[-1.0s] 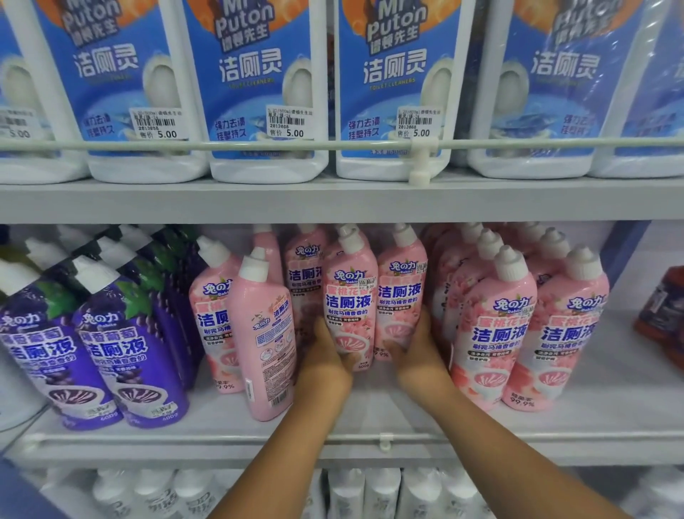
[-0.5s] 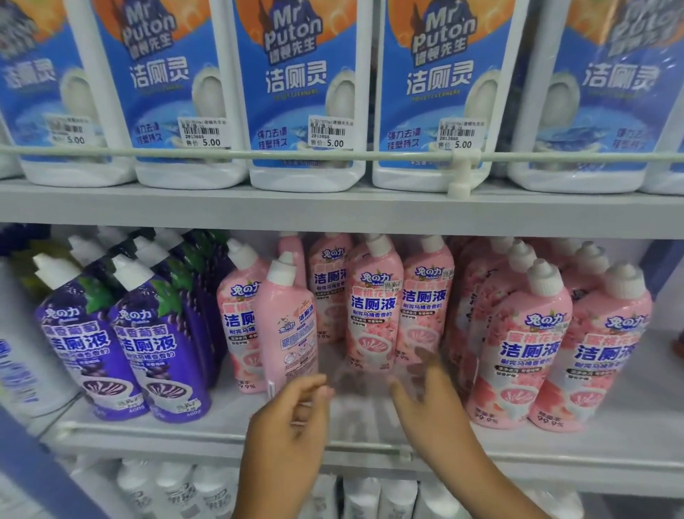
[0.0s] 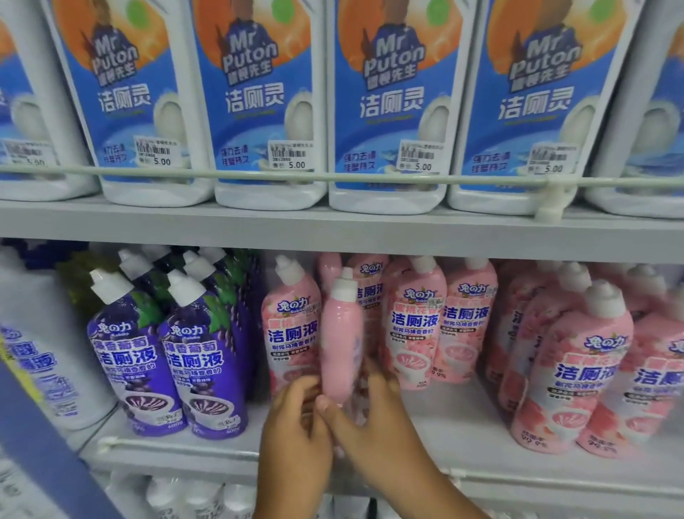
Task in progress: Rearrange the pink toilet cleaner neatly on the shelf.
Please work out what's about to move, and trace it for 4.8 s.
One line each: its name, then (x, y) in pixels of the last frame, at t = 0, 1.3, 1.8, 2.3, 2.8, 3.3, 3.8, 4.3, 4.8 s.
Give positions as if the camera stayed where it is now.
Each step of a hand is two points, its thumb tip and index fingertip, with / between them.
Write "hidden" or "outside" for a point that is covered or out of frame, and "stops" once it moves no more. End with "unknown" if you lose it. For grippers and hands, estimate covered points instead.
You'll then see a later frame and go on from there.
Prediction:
pink toilet cleaner bottle: (341, 342) (487, 347) (482, 325) (478, 317) (497, 313) stops
pink toilet cleaner bottle: (291, 329) (417, 346) (421, 339) stops
pink toilet cleaner bottle: (329, 270) (329, 270) (329, 270) (332, 303) (327, 309) (369, 361) (491, 369) (486, 354) (471, 329)
left hand: (324, 406)/(330, 380) (424, 391)/(401, 348) (415, 380)/(407, 345) (342, 315)/(331, 317) (350, 333)/(323, 301) (410, 429)/(340, 365) (473, 433)/(451, 390) (429, 386)/(427, 379) (380, 319)/(361, 300)
right hand: (320, 404)/(350, 350) (452, 401)/(497, 352) (453, 372)/(491, 330) (449, 358)/(476, 329) (450, 389)/(454, 363) (376, 414)/(376, 386) (473, 425)/(516, 373) (464, 401)/(522, 364) (452, 389)/(496, 356)

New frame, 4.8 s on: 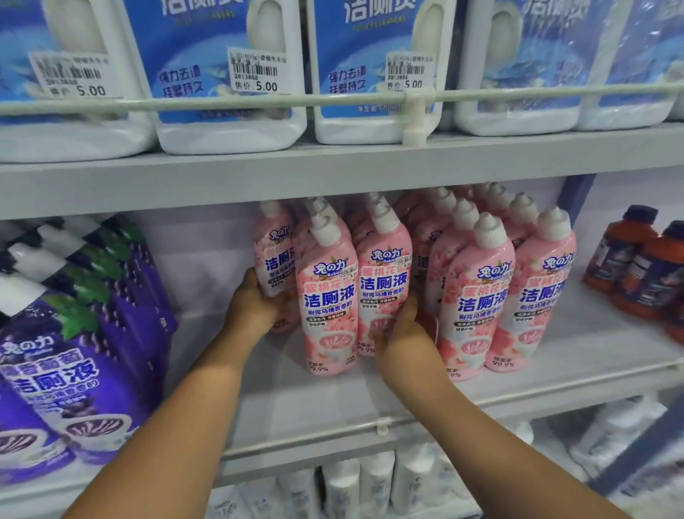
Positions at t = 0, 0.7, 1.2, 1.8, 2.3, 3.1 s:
pink toilet cleaner bottle: (383, 281) (382, 273) (408, 242) (408, 242) hidden hidden
pink toilet cleaner bottle: (277, 263) (279, 334) (378, 333) (383, 312) (387, 291) (388, 288)
left hand: (297, 289)/(276, 273) (279, 390)/(271, 346) (376, 379)/(355, 357) (333, 344)/(291, 328) (330, 340)/(318, 317) (334, 347)/(319, 331)
right hand: (376, 343)/(412, 303) (372, 322)/(400, 290) (387, 366)/(388, 341) (366, 355)/(408, 323) (379, 335)/(416, 313) (381, 339)/(414, 315)

